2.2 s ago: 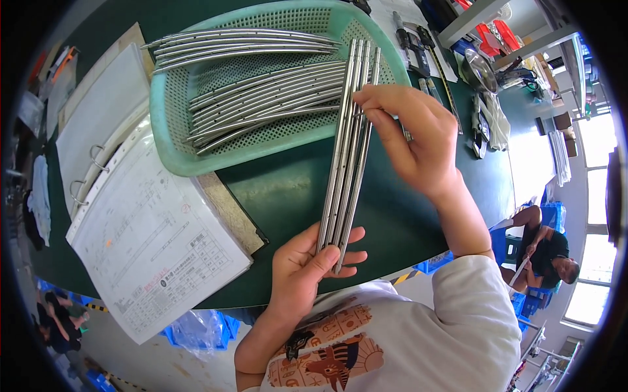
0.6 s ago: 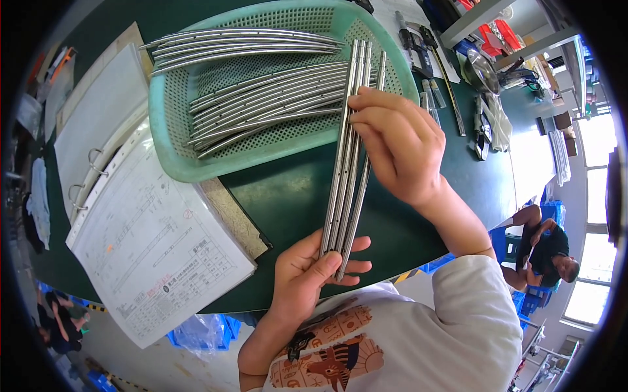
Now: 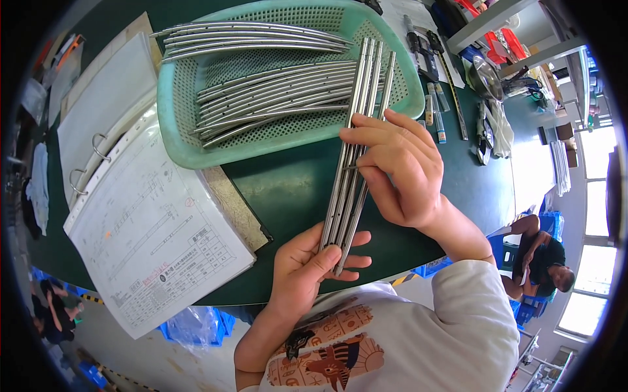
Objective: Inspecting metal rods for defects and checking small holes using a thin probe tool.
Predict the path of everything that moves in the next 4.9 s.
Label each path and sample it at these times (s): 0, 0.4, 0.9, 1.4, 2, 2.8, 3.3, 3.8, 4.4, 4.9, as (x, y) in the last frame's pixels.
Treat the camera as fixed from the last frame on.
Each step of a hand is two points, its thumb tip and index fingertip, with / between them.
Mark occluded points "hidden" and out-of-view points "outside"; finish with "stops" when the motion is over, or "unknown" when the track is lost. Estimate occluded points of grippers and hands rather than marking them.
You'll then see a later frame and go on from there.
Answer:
small bundle of steel rods: (357, 157) (359, 157) (362, 157) (363, 156) (365, 155) (289, 33) (249, 49) (265, 38) stops
thin metal probe pin: (351, 168) (349, 190) (346, 219) (342, 215) (330, 210) (403, 216) (391, 206) (379, 203) (373, 204) (368, 204)
left hand: (337, 246)/(348, 220) (338, 245)/(349, 222) (337, 243)/(346, 217) (338, 243)/(349, 217) (342, 240)/(351, 215) (212, 91)/(223, 80) (188, 25)/(197, 20) (211, 98)/(215, 85) (219, 103)/(220, 91) (241, 134)/(239, 107)
right hand: (362, 162)/(369, 159) (360, 170)/(366, 168) (362, 203)/(368, 210) (355, 211)/(360, 212) (355, 216)/(351, 211) (411, 213)/(423, 209) (402, 208)/(409, 209) (390, 204)/(397, 202) (383, 205)/(393, 202) (379, 206)/(387, 203)

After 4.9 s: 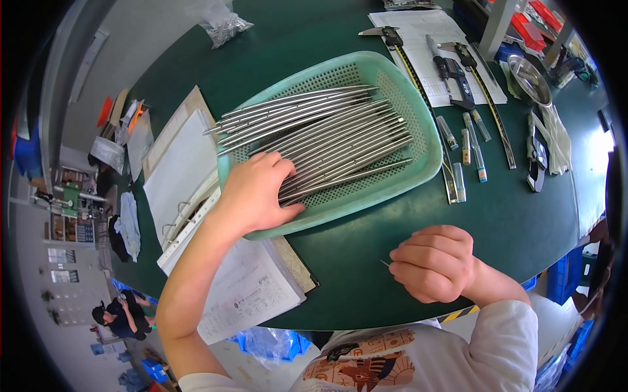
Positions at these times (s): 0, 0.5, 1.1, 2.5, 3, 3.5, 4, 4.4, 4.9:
large bundle of steel rods: (339, 167) (336, 163) (327, 167) (364, 228) (371, 221) (375, 225) (373, 228) stops
thin metal probe pin: (385, 263) (379, 264) hidden hidden hidden (321, 221) (321, 221) (319, 222) (314, 224)
left hand: (294, 199)/(288, 177) (280, 193)/(281, 178) (262, 198)/(263, 184) (363, 288)/(387, 273) (376, 283)/(400, 254) (359, 267)/(402, 246) (334, 296)/(395, 261) (320, 278)/(383, 263) (318, 270)/(377, 246)
right hand: (398, 262)/(400, 262) (394, 267)/(396, 266) (387, 264)/(385, 263) (381, 295)/(381, 290) (370, 226)/(362, 216) (318, 209)/(320, 201) (318, 208)/(321, 200) (314, 210)/(319, 200) (311, 213)/(315, 204)

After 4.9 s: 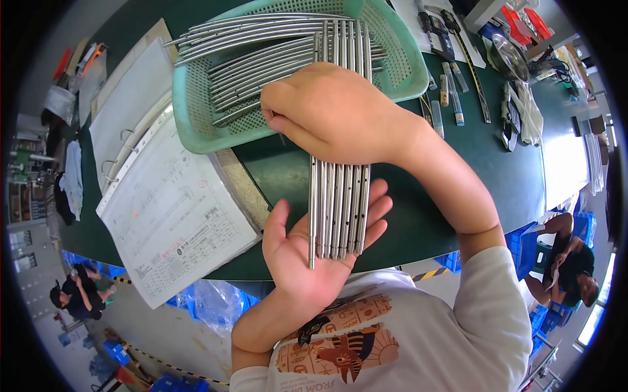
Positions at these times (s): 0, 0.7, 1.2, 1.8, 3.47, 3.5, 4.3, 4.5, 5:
large bundle of steel rods: (341, 157) (343, 155) (346, 152) (352, 126) (355, 127) (355, 126) (354, 130) stops
thin metal probe pin: (282, 138) hidden hidden (388, 181) hidden hidden (370, 202) stops
left hand: (282, 199)/(352, 174) (356, 226)/(374, 195) (367, 213)/(382, 194) (380, 215)/(385, 196) (379, 224)/(387, 216) (377, 224)/(386, 215) (369, 222)/(385, 206) (369, 222)/(386, 204) (369, 224)/(384, 211)
right hand: (281, 122)/(285, 115) (282, 125)/(289, 120) (280, 128)/(292, 121) (398, 176)/(403, 169) (377, 202)/(379, 184) (377, 202)/(380, 184) (384, 218)/(385, 196) (383, 224)/(380, 203) (381, 213)/(377, 196)

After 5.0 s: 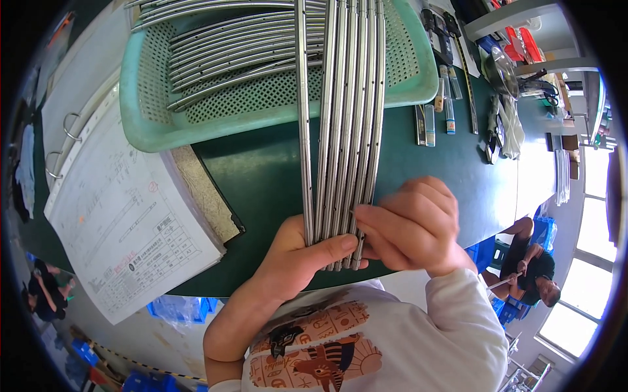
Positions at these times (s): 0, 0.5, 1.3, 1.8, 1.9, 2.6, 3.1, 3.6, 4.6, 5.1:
large bundle of steel rods: (345, 127) (348, 126) (353, 130) (352, 132) (355, 131) (364, 130) (367, 128) (366, 128) (368, 129) (362, 129)
left hand: (353, 238)/(367, 220) (355, 239)/(369, 224) (362, 237)/(372, 208) (356, 234)/(372, 211) (356, 237)/(372, 215) (359, 237)/(371, 226) (364, 235)/(373, 223) (361, 234)/(372, 224) (366, 236)/(376, 224) (361, 233)/(373, 218)
right hand: (366, 225)/(367, 209) (371, 211)/(375, 203) (373, 170)/(379, 167) (398, 201)/(383, 189) (376, 202)/(370, 195) (370, 223)/(361, 215) (371, 216)/(372, 218) (356, 222)/(356, 225) (364, 216)/(369, 217) (371, 227)/(371, 225)

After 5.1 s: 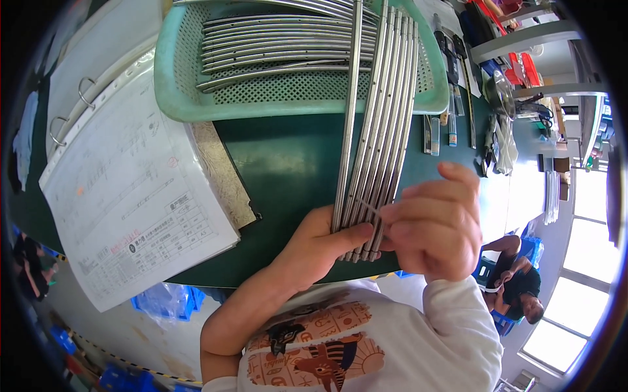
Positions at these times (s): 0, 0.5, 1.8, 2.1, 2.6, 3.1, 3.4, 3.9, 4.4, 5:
large bundle of steel rods: (380, 132) (377, 133) (370, 140) (375, 154) (371, 142) (374, 141) (379, 137) (391, 133) (400, 134) hidden
thin metal probe pin: (367, 206) (353, 183) hidden (363, 111) (373, 196) (361, 197) (361, 196) (370, 200) (378, 174) (386, 142)
left hand: (372, 229)/(383, 216) (372, 226)/(382, 222) (368, 232)/(379, 210) (376, 245)/(380, 213) (373, 234)/(386, 223) (374, 234)/(387, 223) (375, 231)/(386, 225) (382, 224)/(393, 222) (384, 228)/(399, 225) unknown
right hand: (390, 219)/(393, 215) (382, 194)/(386, 190) (356, 113)/(366, 101) (382, 95)/(376, 85) (393, 202)/(402, 198) (379, 200)/(389, 199) (379, 200)/(389, 203) (385, 217)/(386, 205) (379, 198)/(379, 189) (402, 143)/(410, 135)

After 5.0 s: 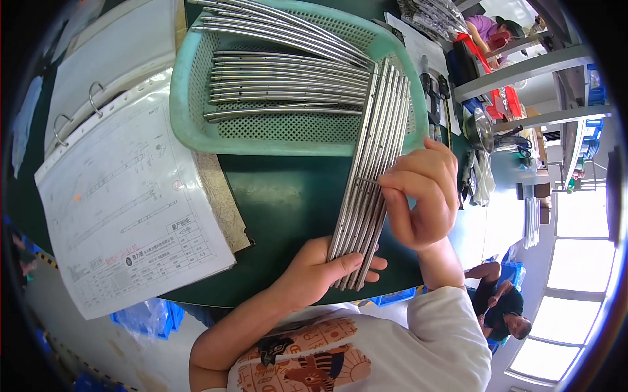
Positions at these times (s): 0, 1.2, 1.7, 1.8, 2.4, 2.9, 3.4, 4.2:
thin metal probe pin: (368, 180) (365, 185) (367, 185) (363, 184) (376, 188) (375, 191) (384, 192) (378, 197)
right hand: (382, 182)/(389, 175) (379, 180)/(386, 179) (379, 189)/(384, 184) (376, 185)/(379, 181) (390, 185)/(397, 183) (384, 196)/(390, 192) (394, 193)/(403, 189) (387, 201)/(397, 196)

